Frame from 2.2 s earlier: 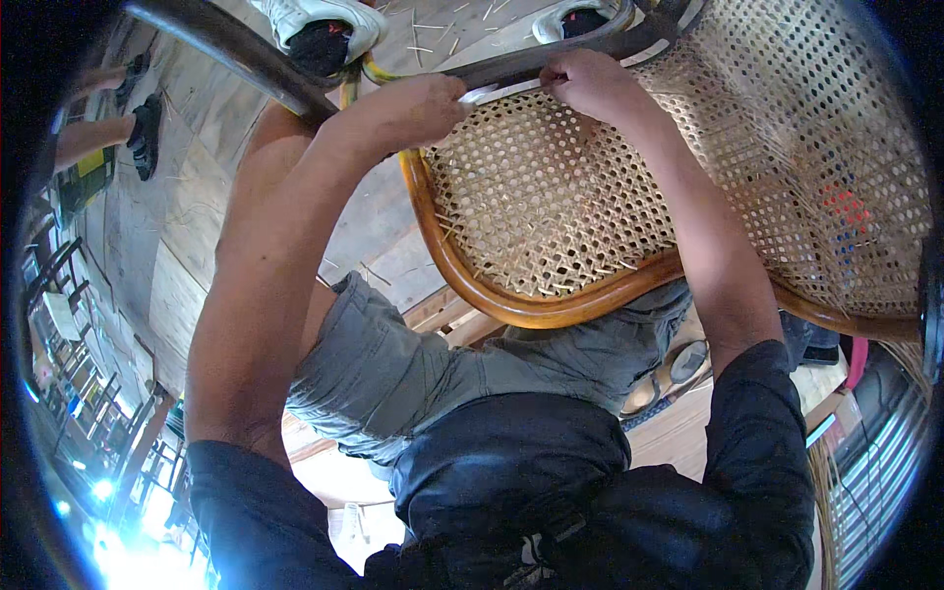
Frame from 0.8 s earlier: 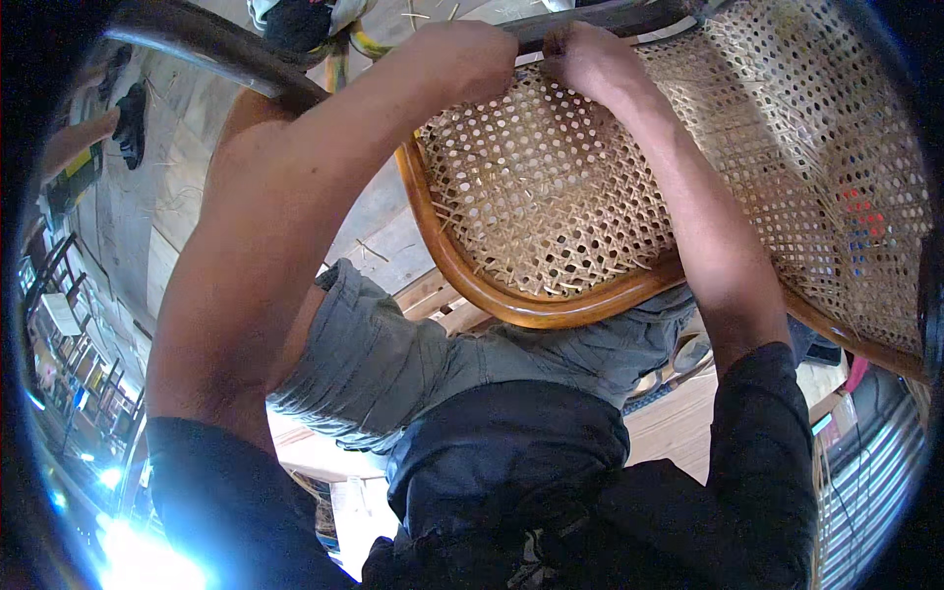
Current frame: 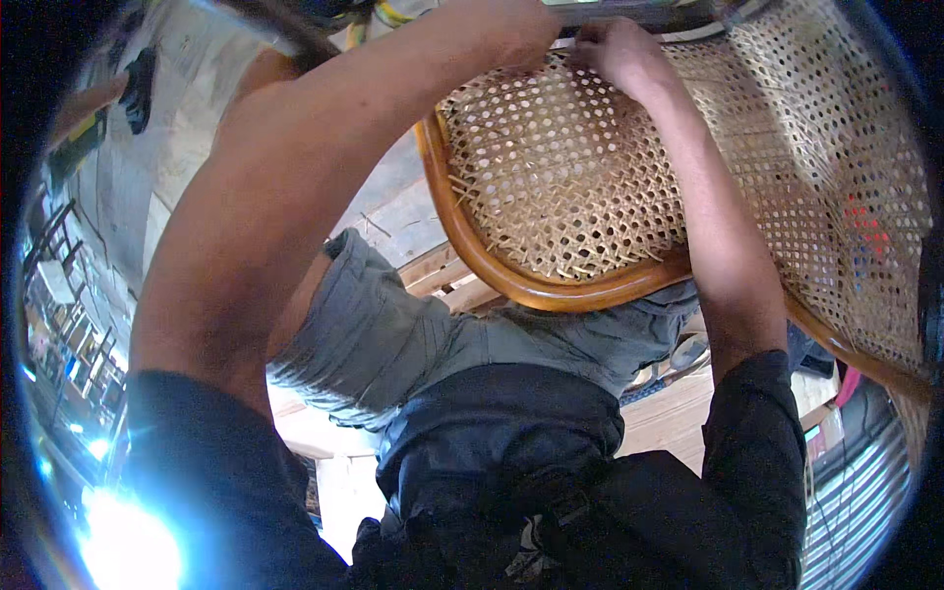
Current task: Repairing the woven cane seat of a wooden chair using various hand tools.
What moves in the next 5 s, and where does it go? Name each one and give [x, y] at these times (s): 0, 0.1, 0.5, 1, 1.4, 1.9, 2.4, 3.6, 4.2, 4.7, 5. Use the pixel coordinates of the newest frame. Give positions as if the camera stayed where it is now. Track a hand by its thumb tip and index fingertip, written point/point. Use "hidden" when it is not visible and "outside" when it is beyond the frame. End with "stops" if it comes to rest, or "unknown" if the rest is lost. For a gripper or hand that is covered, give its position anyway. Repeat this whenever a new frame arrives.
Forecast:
small metal knife: [561, 43] [551, 45] [543, 52] [556, 44] hidden hidden hidden hidden hidden hidden [534, 47]
left hand: [527, 53]/[509, 49] [530, 54]/[510, 49] [533, 59]/[509, 36] [521, 38]/[510, 35] [536, 42]/[524, 36] [524, 54]/[528, 44] [516, 51]/[504, 46] [526, 43]/[522, 36] [544, 39]/[530, 30] [518, 54]/[523, 41] [511, 63]/[511, 48]
right hand: [576, 46]/[584, 45] [574, 48]/[583, 47] [562, 47]/[547, 33] [568, 50]/[536, 27] [562, 33]/[547, 20] [559, 35]/[552, 24] [566, 33]/[566, 24] [562, 51]/[534, 26] [568, 40]/[559, 27] [570, 45]/[556, 31] [558, 41]/[532, 26]

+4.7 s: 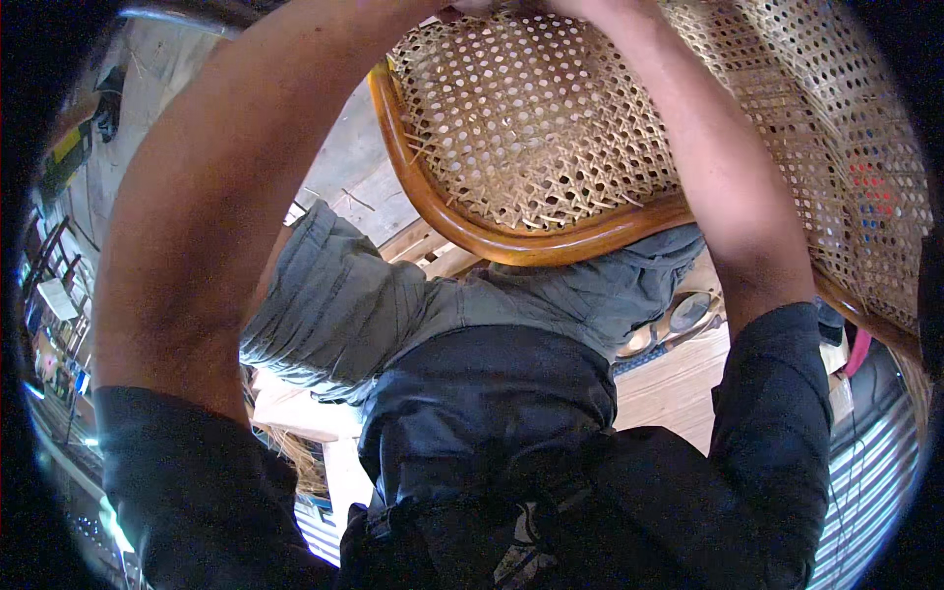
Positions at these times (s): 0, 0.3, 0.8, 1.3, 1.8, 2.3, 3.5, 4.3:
small metal knife: hidden outside outside [450, 102] [466, 110] [470, 114] [436, 126] [450, 118]
left hand: [472, 9]/outside [462, 17]/[463, 4] [472, 7]/[456, 10] [431, 109]/[411, 106] [438, 126]/[421, 127] [442, 129]/[424, 130] [425, 139]/[403, 140] [418, 134]/[405, 138]

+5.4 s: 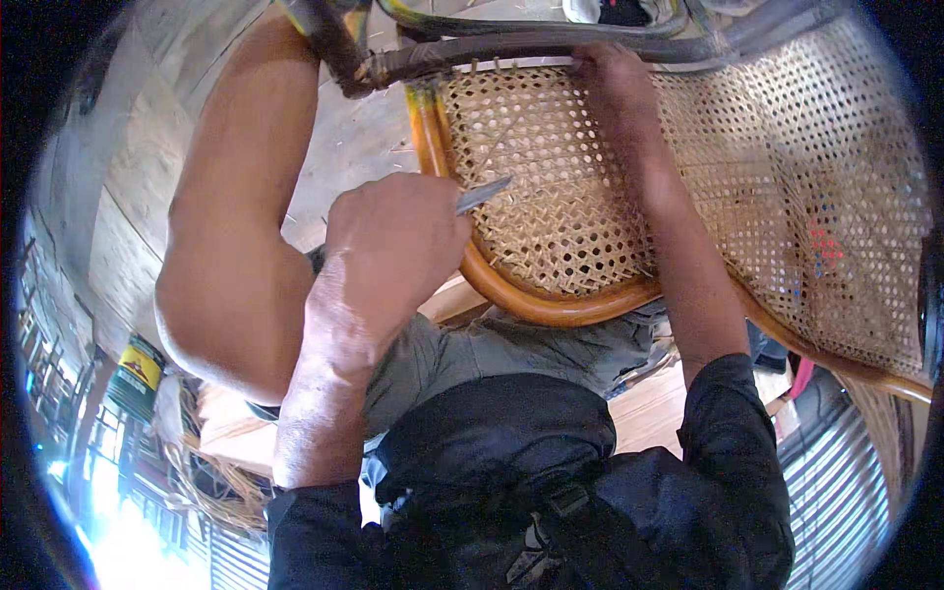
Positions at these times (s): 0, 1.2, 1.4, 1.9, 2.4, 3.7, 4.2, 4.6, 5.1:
small metal knife: [469, 199] [459, 163] [445, 155] [455, 162] [444, 165] [506, 68] [567, 123] [516, 93] [574, 63]
left hand: [449, 212]/[428, 216] [440, 181]/[421, 185] [430, 174]/[410, 178] [438, 176]/[410, 181] [420, 182]/[395, 187] [522, 69]/[496, 48] [592, 138]/[551, 89] [491, 98]/[484, 92] [518, 70]/[502, 70]
right hand: [580, 63]/[581, 57] [575, 56]/[576, 47] [573, 56]/[578, 47] [577, 71]/[579, 56] [569, 61]/[576, 52] [605, 24]/[597, 36] [595, 56]/[584, 48] [578, 70]/[579, 73] [597, 68]/[596, 66]

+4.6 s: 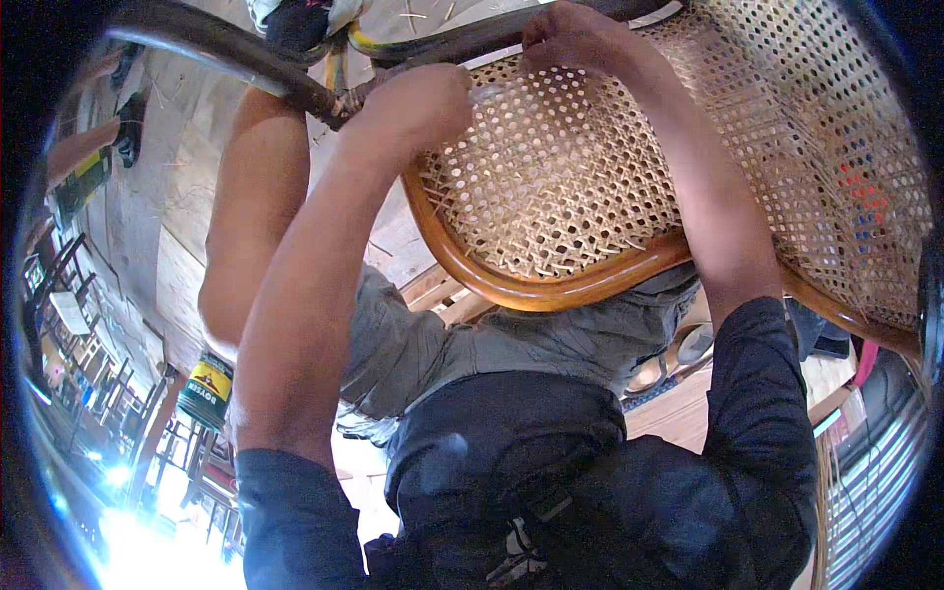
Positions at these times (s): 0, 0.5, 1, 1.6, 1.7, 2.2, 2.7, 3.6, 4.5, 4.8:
small metal knife: [479, 93] [519, 50] [519, 45] [438, 78] [423, 85] [508, 46] [477, 77] [425, 140] [487, 88] [489, 74]
left hand: [453, 105]/[453, 100] [464, 73]/[454, 77] [478, 80]/[471, 71] [419, 100]/[382, 92] [415, 92]/[373, 91] [452, 84]/[441, 82] [469, 103]/[471, 98] [416, 139]/[389, 149] [467, 115]/[458, 114] [480, 103]/[461, 97]
right hand: [522, 55]/[529, 57] [543, 47]/[547, 44] [537, 47]/[528, 41] [463, 46]/[465, 43] [459, 63]/[454, 62] [535, 58]/[496, 27] [514, 57]/[498, 43] [511, 41]/[518, 32] [523, 55]/[545, 51] [526, 58]/[536, 49]

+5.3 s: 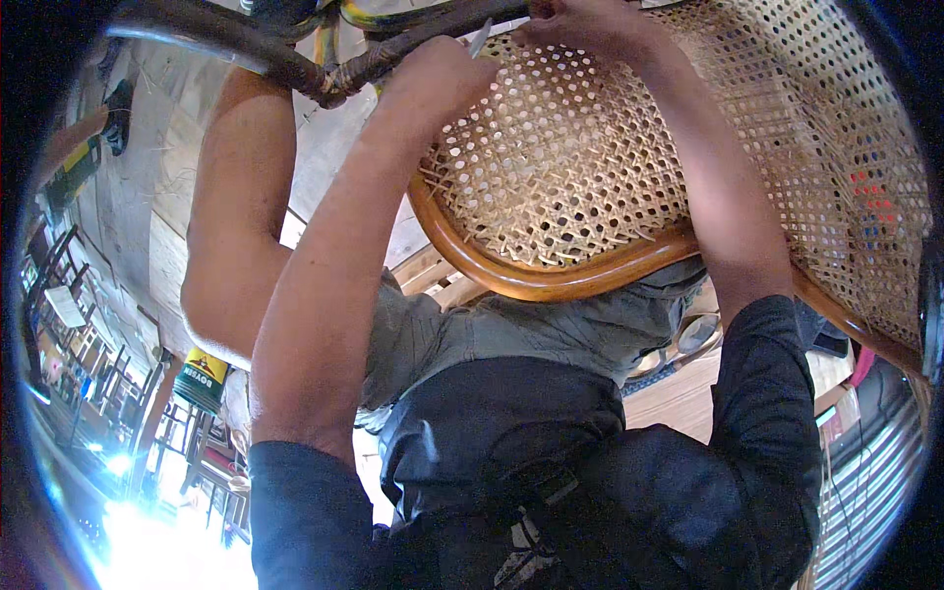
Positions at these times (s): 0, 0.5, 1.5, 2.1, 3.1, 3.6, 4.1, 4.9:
small metal knife: [478, 43] [491, 68] [456, 149] [462, 133] [479, 116] [469, 115] [467, 117] [505, 105]
left hand: [483, 69]/[459, 73] [479, 89]/[459, 91] [445, 167]/[432, 171] [454, 152]/[449, 154] [478, 136]/[467, 133] [471, 131]/[460, 129] [467, 133]/[457, 127] [488, 132]/[490, 125]
right hand: [536, 34]/[550, 25] [525, 28]/[522, 5] [540, 17]/[531, 12] [547, 63]/[541, 29] [520, 63]/[539, 20] [505, 62]/[530, 27] [503, 63]/[526, 26] [522, 58]/[548, 22]

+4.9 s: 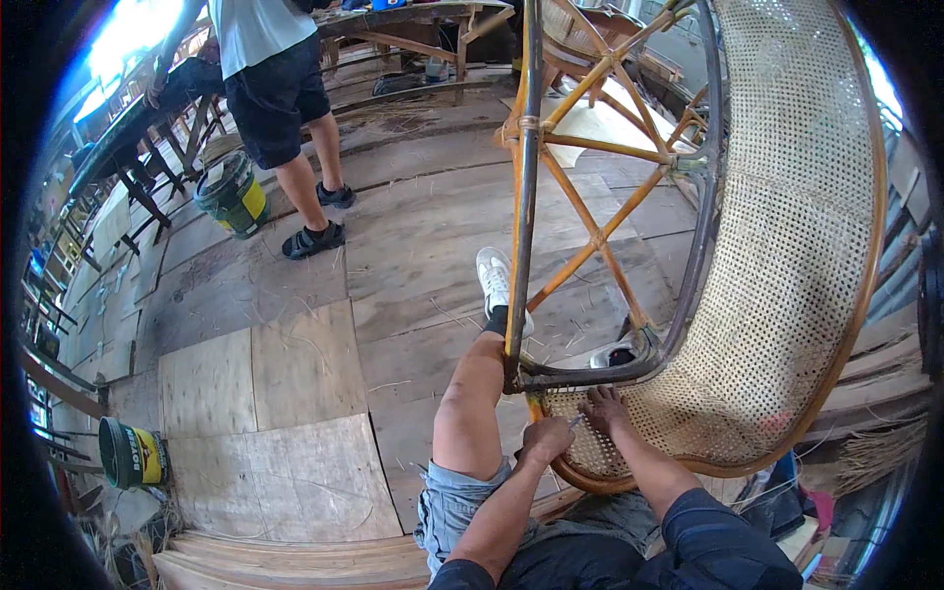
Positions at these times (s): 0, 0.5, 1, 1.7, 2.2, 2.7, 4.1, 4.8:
left hand: [563, 434]/[559, 435] [563, 434]/[556, 437] [559, 435]/[548, 435] [559, 435]/[546, 434] [557, 432]/[545, 433] [557, 433]/[545, 432] [554, 432]/[543, 432] [573, 417]/[566, 419]
right hand: [579, 406]/[591, 390] [578, 405]/[589, 389] [574, 406]/[583, 392] [572, 405]/[582, 391] [571, 406]/[581, 392] [571, 405]/[581, 393] [573, 404]/[581, 389] [616, 375]/[610, 381]

